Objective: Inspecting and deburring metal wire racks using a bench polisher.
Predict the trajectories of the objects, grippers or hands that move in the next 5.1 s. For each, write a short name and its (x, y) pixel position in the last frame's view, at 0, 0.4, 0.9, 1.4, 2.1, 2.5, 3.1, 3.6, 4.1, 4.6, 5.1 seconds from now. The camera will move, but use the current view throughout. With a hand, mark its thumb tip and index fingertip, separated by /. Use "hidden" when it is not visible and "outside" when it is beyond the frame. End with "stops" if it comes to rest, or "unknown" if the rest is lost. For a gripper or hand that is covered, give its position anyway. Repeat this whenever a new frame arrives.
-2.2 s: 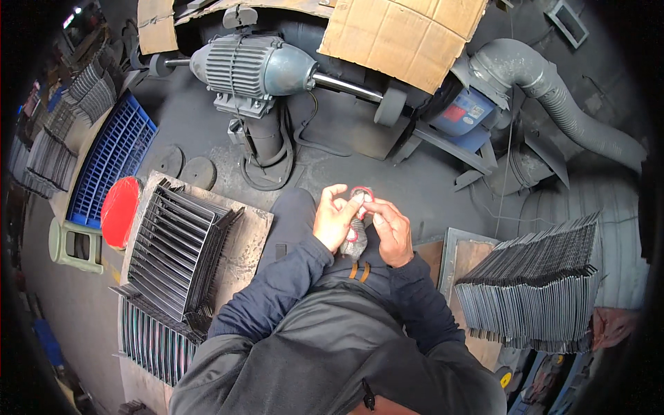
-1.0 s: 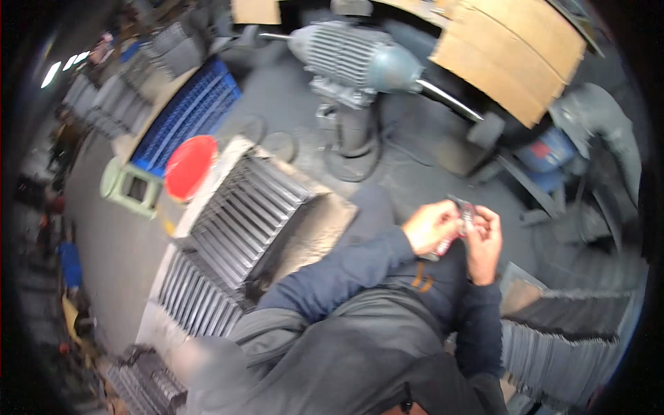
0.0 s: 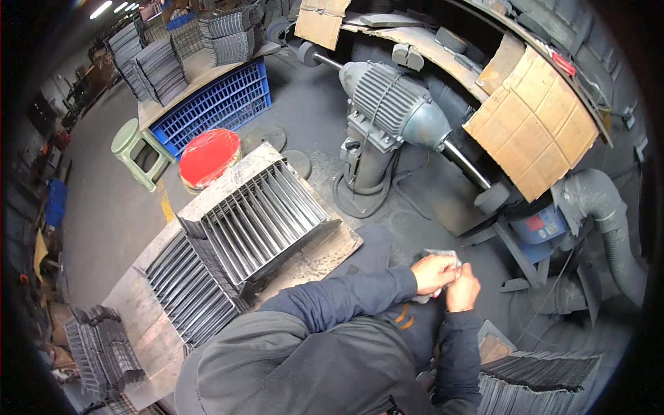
left hand: (459, 274)/(447, 278) (462, 288)/(455, 285) (454, 299)/(451, 294) (448, 320)/(443, 312) (455, 281)/(462, 269) (448, 271)/(459, 264) (453, 264)/(466, 254) (448, 277)/(452, 273) (443, 225)/(449, 214) (446, 246)/(450, 233) (442, 256)/(449, 252)
right hand: (458, 268)/(458, 270) (478, 269)/(475, 253) (460, 255)/(463, 251) (468, 257)/(472, 239) (446, 249)/(449, 250) (428, 256)/(433, 250) (442, 243)/(435, 234) (422, 235)/(430, 218) (463, 258)/(471, 255) (456, 262)/(457, 261) (451, 263)/(450, 265)

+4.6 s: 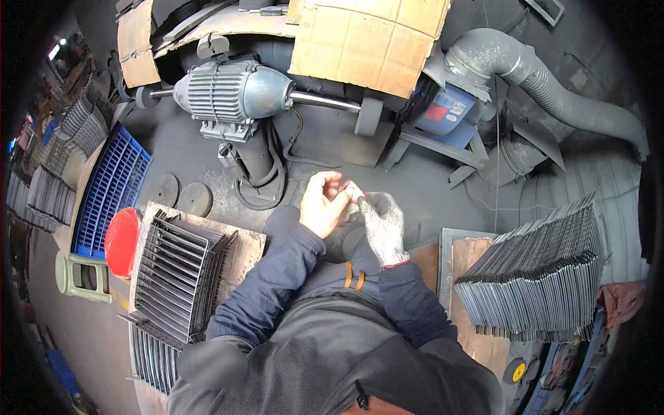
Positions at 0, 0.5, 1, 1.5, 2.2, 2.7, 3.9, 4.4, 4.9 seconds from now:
metal wire rack: (174, 275) (174, 275) (174, 275) (174, 275) (174, 275) (174, 275) (174, 275) (169, 280) (147, 280)
left hand: (345, 192)/(341, 177) (347, 203)/(351, 196) (345, 221)/(352, 222) (344, 219)/(341, 212) (348, 205)/(347, 208) (345, 188)/(353, 178) (277, 167)/(306, 171) (211, 289)/(229, 264) (252, 299)/(249, 273)
right hand: (362, 201)/(364, 199) (358, 206)/(361, 206) (356, 216)/(369, 195) (359, 218)/(367, 204) (359, 208)/(362, 199) (359, 215)/(363, 208) (305, 244)/(302, 227) (197, 230)/(201, 215) (178, 229)/(181, 221)

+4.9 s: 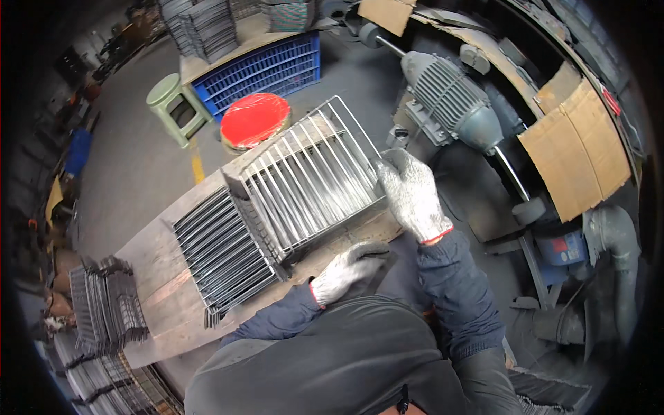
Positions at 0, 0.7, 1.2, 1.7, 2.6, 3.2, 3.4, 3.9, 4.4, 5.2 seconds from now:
metal wire rack: (309, 174) (481, 219) (495, 235) (493, 251) (502, 252) (492, 243) (496, 246) (499, 251) (500, 253) (475, 227)
left hand: (371, 265)/(381, 243) (408, 212)/(416, 206) (470, 205)/(469, 201) (475, 226)/(476, 221) (493, 231)/(489, 227) (483, 221)/(480, 217) (486, 224)/(483, 220) (488, 228)/(486, 224) (488, 230)/(485, 226) (468, 207)/(465, 204)
right hand: (382, 166)/(384, 161) (512, 262)/(507, 257) (498, 286)/(505, 278) (508, 277)/(510, 268) (519, 269)/(517, 268) (510, 259)/(510, 258) (513, 262)/(513, 260) (515, 266)/(515, 265) (516, 265)/(516, 263) (498, 242)/(496, 240)

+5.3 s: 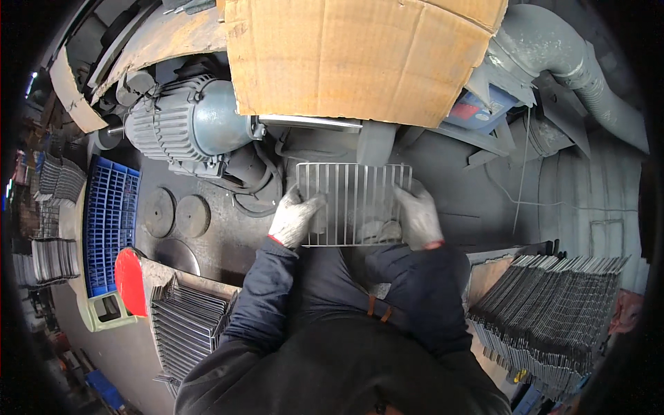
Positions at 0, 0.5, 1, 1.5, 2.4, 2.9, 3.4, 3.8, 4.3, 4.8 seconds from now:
metal wire rack: (353, 204) (326, 201) (323, 202) (399, 251) (399, 211) (351, 199) (336, 199) (348, 201) (393, 211) (429, 220)
left hand: (320, 195)/(317, 189) (286, 186)/(292, 180) (285, 195)/(291, 190) (372, 274)/(381, 248) (366, 193)/(354, 190) (319, 179)/(311, 175) (305, 182)/(296, 177) (316, 183)/(308, 178) (358, 191)/(359, 177) (398, 194)/(401, 191)
right hand: (397, 189)/(393, 182) (370, 214)/(365, 210) (375, 220)/(373, 204) (405, 256)/(423, 226) (434, 205)/(436, 196) (386, 194)/(390, 184) (371, 186)/(374, 190) (380, 186)/(383, 190) (439, 212)/(437, 199) (471, 224)/(472, 203)

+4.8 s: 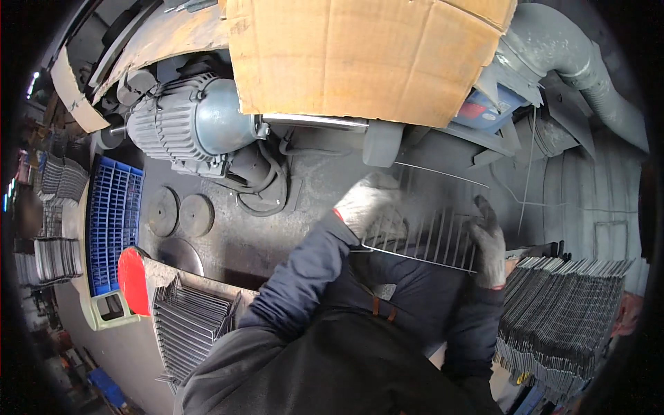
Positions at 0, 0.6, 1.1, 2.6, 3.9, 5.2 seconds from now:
metal wire rack: (427, 218) (331, 209) (362, 241) (386, 266) (388, 214) (521, 264)
left hand: (394, 193)/(398, 190) (294, 219)/(293, 220) (322, 246)/(312, 238) (314, 238)/(280, 206) (346, 195)/(345, 197) (340, 252)/(311, 209)
right hand: (470, 221)/(471, 198) (371, 196)/(367, 192) (410, 247)/(412, 231) (451, 271)/(440, 248) (432, 204)/(427, 197) (548, 316)/(565, 301)

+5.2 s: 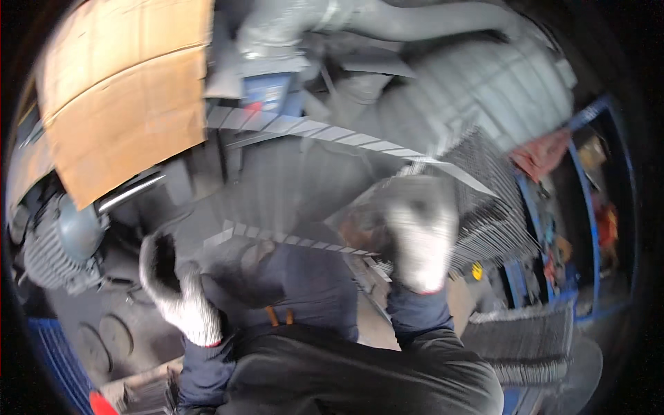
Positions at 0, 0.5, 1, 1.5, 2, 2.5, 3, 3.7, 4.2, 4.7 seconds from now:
metal wire rack: (316, 187) (586, 185) (515, 174) (512, 179) (522, 149) (277, 254) (233, 245) (242, 208) (230, 217) (174, 255)
left hand: (184, 261)/(151, 239) (249, 260)/(237, 237) (259, 266)/(251, 247) (256, 268)/(248, 248) (275, 277)/(261, 248) (173, 272)/(208, 238) (189, 281)/(188, 249) (203, 227)/(215, 209) (196, 245)/(201, 227) (144, 290)/(142, 264)
right hand: (383, 208)/(395, 187) (579, 211)/(587, 205) (530, 211)/(541, 205) (546, 210)/(544, 200) (556, 211)/(561, 197) (361, 281)/(356, 283) (294, 232)/(284, 215) (287, 199)/(274, 187) (283, 205)/(283, 210) (225, 253)/(208, 238)

